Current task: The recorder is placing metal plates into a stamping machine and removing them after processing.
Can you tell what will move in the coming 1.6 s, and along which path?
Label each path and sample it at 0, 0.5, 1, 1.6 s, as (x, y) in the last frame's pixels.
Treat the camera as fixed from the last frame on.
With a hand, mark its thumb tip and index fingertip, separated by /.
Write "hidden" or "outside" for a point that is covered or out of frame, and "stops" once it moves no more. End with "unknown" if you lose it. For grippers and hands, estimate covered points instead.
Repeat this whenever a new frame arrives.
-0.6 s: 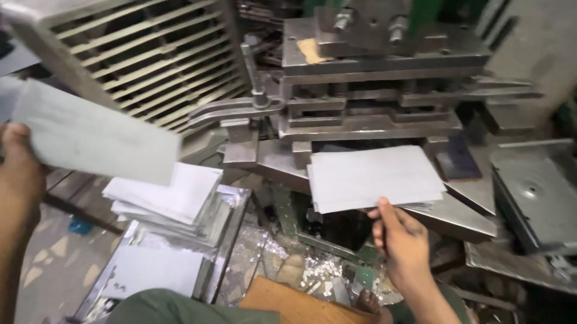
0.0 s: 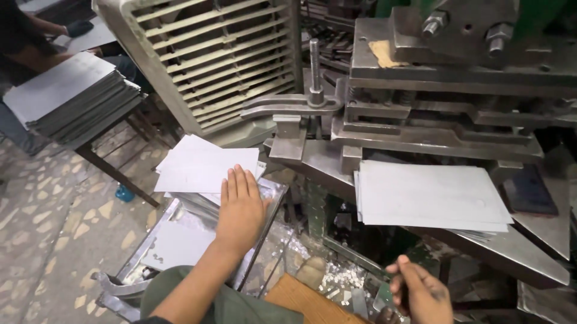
thin rectangular metal plate: (206, 170) (209, 167) (187, 136) (306, 152)
left hand: (270, 199)/(245, 171) (256, 194)/(242, 174) (167, 157)/(171, 139) (232, 157)/(239, 158)
right hand: (404, 262)/(389, 275) (388, 283)/(376, 294) (377, 302)/(366, 307) (380, 271)/(365, 270)

